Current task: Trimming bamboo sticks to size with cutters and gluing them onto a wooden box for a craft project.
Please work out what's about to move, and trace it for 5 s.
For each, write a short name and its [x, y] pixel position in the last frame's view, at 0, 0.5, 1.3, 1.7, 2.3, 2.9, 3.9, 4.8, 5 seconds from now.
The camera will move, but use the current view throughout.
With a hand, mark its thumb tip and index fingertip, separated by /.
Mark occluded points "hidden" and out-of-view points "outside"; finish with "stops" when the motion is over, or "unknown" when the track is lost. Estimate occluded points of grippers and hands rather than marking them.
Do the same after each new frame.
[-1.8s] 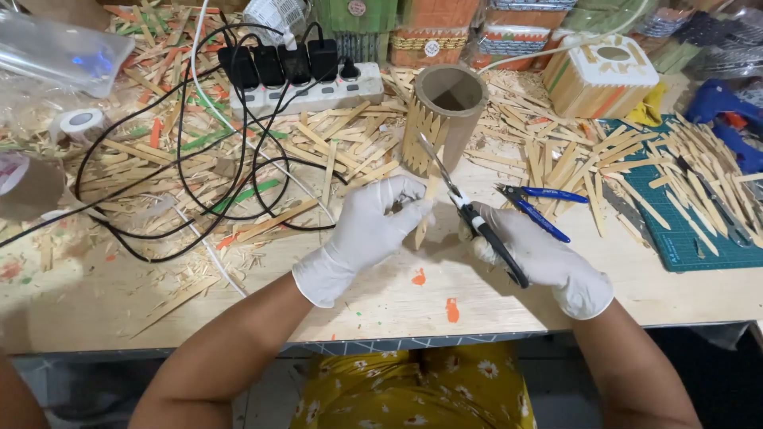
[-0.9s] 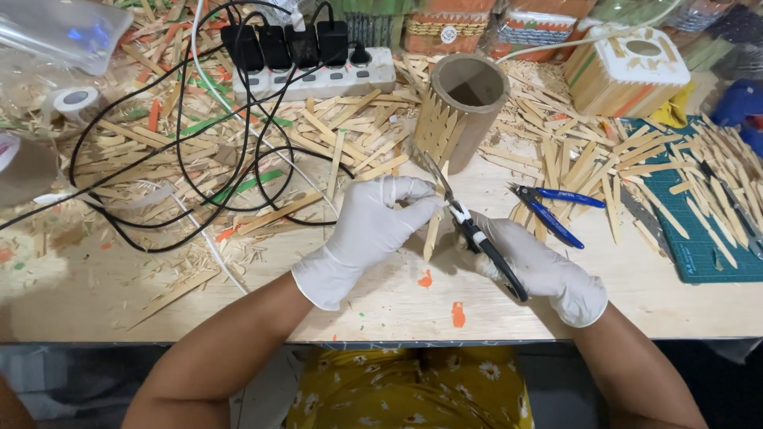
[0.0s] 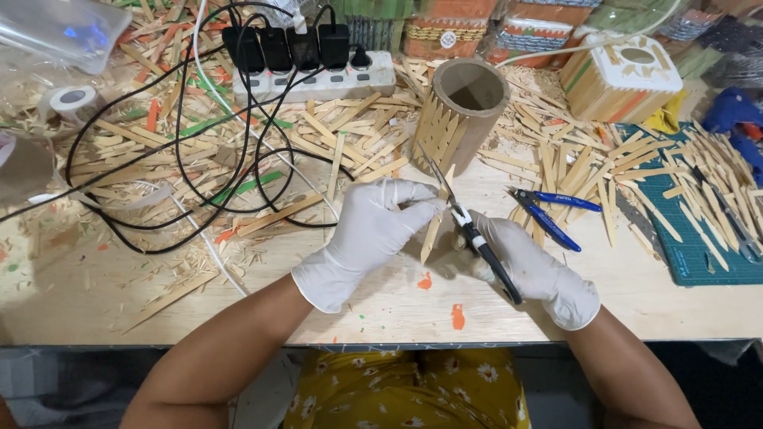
pointed bamboo stick: [438, 214] [438, 215] [438, 218] [443, 218] [442, 212] [441, 218] [441, 223] [444, 228] [448, 235]
left hand: [437, 203]/[440, 203] [439, 205]/[442, 200] [441, 206]/[441, 203] [442, 207]/[444, 208] [441, 205]/[441, 203] [442, 205]/[443, 202] [449, 209]/[441, 216] [449, 210]/[441, 221] [454, 213]/[447, 225]
right hand: [457, 262]/[464, 248] [473, 267]/[467, 261] [449, 269]/[463, 243] [454, 263]/[464, 248] [453, 268]/[464, 249] [454, 264]/[469, 248] [450, 274]/[463, 248] [453, 284]/[466, 245] [464, 291]/[465, 245]

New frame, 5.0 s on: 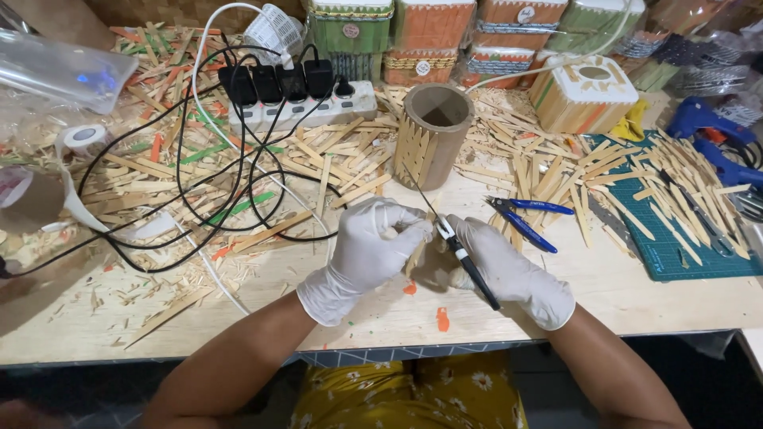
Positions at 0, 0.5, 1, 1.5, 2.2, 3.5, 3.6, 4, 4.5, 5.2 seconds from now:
black-handled scissors: [452, 238] [489, 261] [508, 280] [497, 266] [438, 208] [444, 218] stops
pointed bamboo stick: [422, 238] [459, 266] [477, 282] [465, 269] [408, 203] [412, 208] [412, 208] [412, 212] [411, 211] [408, 205]
left hand: [426, 219]/[420, 230] [464, 244]/[463, 253] [481, 261]/[482, 265] [467, 250]/[467, 254] [408, 189]/[407, 188] [413, 201]/[413, 194] [414, 200]/[412, 194] [415, 203]/[412, 199] [414, 203]/[412, 197] [410, 197]/[405, 196]
right hand: [441, 291]/[445, 251] [481, 301]/[487, 283] [506, 319]/[501, 306] [479, 315]/[485, 291] [421, 244]/[441, 230] [433, 245]/[444, 244] [430, 249]/[444, 243] [428, 257]/[446, 244] [424, 255]/[444, 237] [432, 258]/[448, 233]

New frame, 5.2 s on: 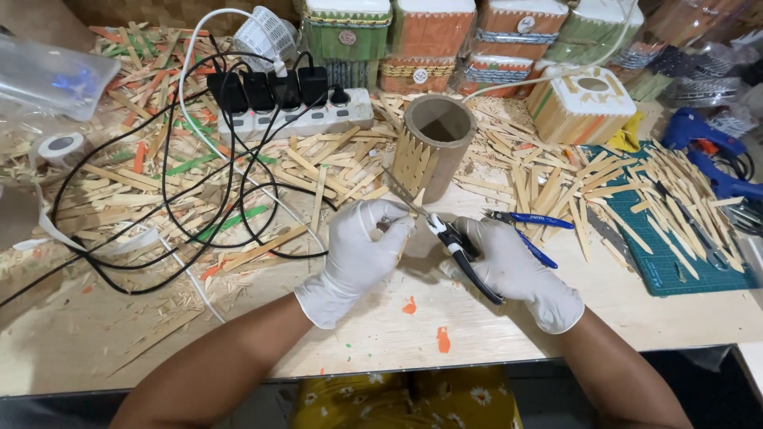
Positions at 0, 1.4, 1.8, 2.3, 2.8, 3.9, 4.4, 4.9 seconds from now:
black-handled scissors: [446, 235] [482, 222] [511, 213] [477, 220] [452, 239] stops
pointed bamboo stick: [409, 225] [438, 221] [409, 209] [419, 180] [433, 162] [442, 177] stops
left hand: [411, 217]/[406, 216] [426, 219]/[425, 195] [449, 237]/[447, 222] [414, 215]/[424, 219] [425, 219]/[426, 219] [430, 221]/[427, 214] [433, 229]/[429, 223] [432, 228]/[429, 222]
right hand: [433, 278]/[449, 252] [459, 224]/[472, 215] [451, 227]/[474, 217] [438, 247]/[445, 233] [436, 274]/[437, 258] [431, 274]/[444, 263] stops

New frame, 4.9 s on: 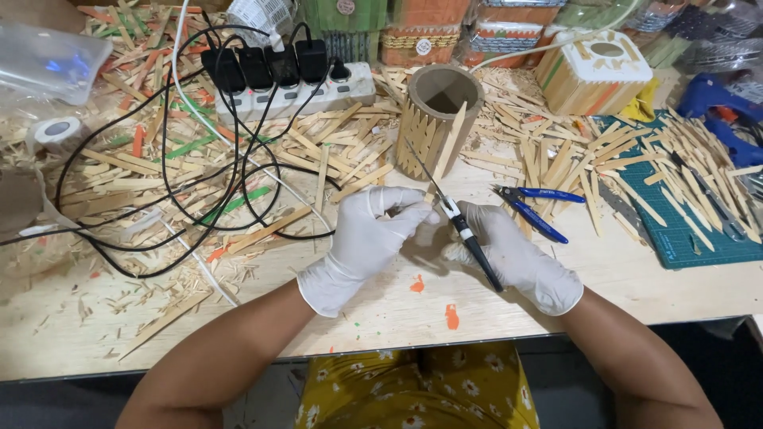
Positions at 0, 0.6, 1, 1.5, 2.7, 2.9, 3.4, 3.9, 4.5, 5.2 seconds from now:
left hand: [438, 202]/[435, 195] [436, 196]/[433, 193] [436, 203]/[433, 202] [441, 205]/[438, 209] [429, 187]/[427, 186] [425, 194]/[423, 185] [437, 201]/[434, 191] [431, 202]/[427, 187] [431, 204]/[426, 190] [427, 196]/[425, 203]

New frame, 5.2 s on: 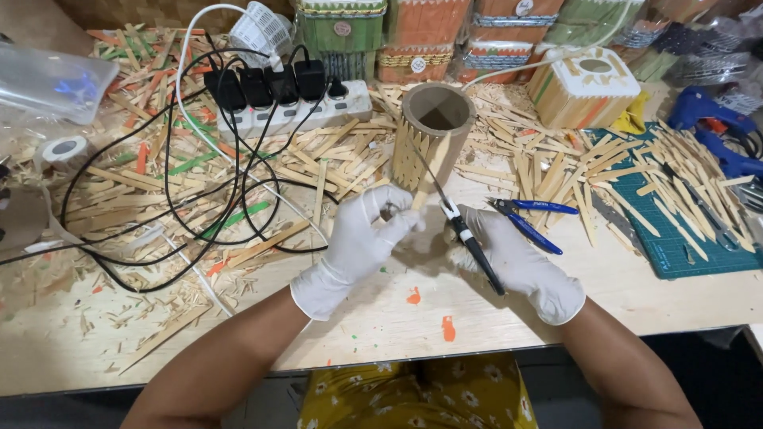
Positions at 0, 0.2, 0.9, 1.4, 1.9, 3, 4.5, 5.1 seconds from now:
black-handled scissors: [457, 222] [453, 224] [444, 234] [442, 236] [442, 238] [449, 230] [444, 237] [442, 235]
pointed bamboo stick: [432, 174] [429, 188] [419, 208] [418, 210] [416, 210] [417, 205] [418, 214] [415, 212]
left hand: [421, 211]/[419, 218] [420, 212]/[421, 219] [419, 209]/[414, 211] [418, 209]/[415, 212] [416, 214]/[415, 220] [423, 207]/[419, 198] [422, 217]/[421, 210] [419, 209]/[418, 205]
right hand: [433, 256]/[450, 244] [439, 256]/[450, 246] [430, 273]/[446, 254] [424, 277]/[441, 255] [423, 267]/[440, 255] [431, 265]/[445, 252] [427, 271]/[443, 256] [431, 274]/[439, 260]

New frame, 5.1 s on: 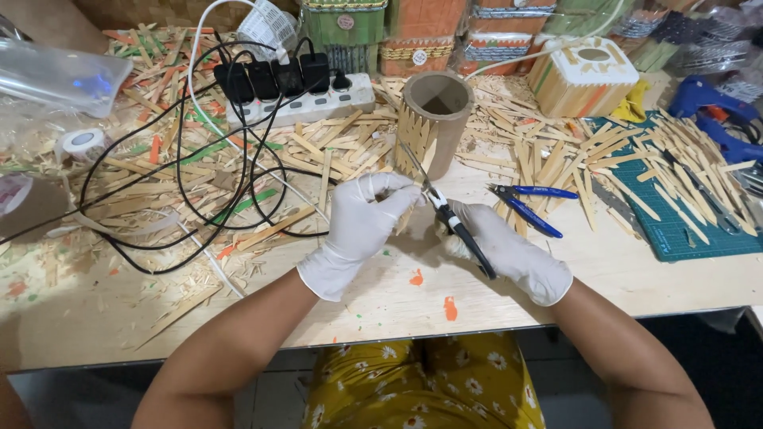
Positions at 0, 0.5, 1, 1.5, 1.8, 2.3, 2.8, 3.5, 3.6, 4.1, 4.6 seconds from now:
black-handled scissors: [444, 210] [516, 190] [577, 155] stops
pointed bamboo stick: [417, 187] [391, 155] [416, 180] [422, 184] [416, 178] [430, 192] [434, 195] [432, 195] [434, 196] [436, 199] [440, 198]
blue-handled cutters: [523, 200] [523, 200] [523, 200] [525, 189] [485, 191] [465, 205] [466, 208] stops
left hand: [421, 184]/[420, 181] [396, 161]/[399, 164] [419, 183]/[419, 191] [422, 192]/[427, 193] [419, 192]/[420, 188] [429, 200]/[427, 195] [437, 206]/[437, 199] [437, 206]/[433, 193] [435, 205]/[433, 195] [439, 207]/[435, 194] [446, 209]/[441, 194]
right hand: [434, 248]/[441, 238] [516, 221]/[518, 200] [588, 170]/[602, 162] [532, 211]/[539, 178] [489, 203]/[471, 192] [462, 213]/[462, 197] [466, 209]/[461, 200] [464, 214]/[466, 203] [464, 215]/[465, 204] [463, 218]/[470, 212] [471, 212]/[468, 214]

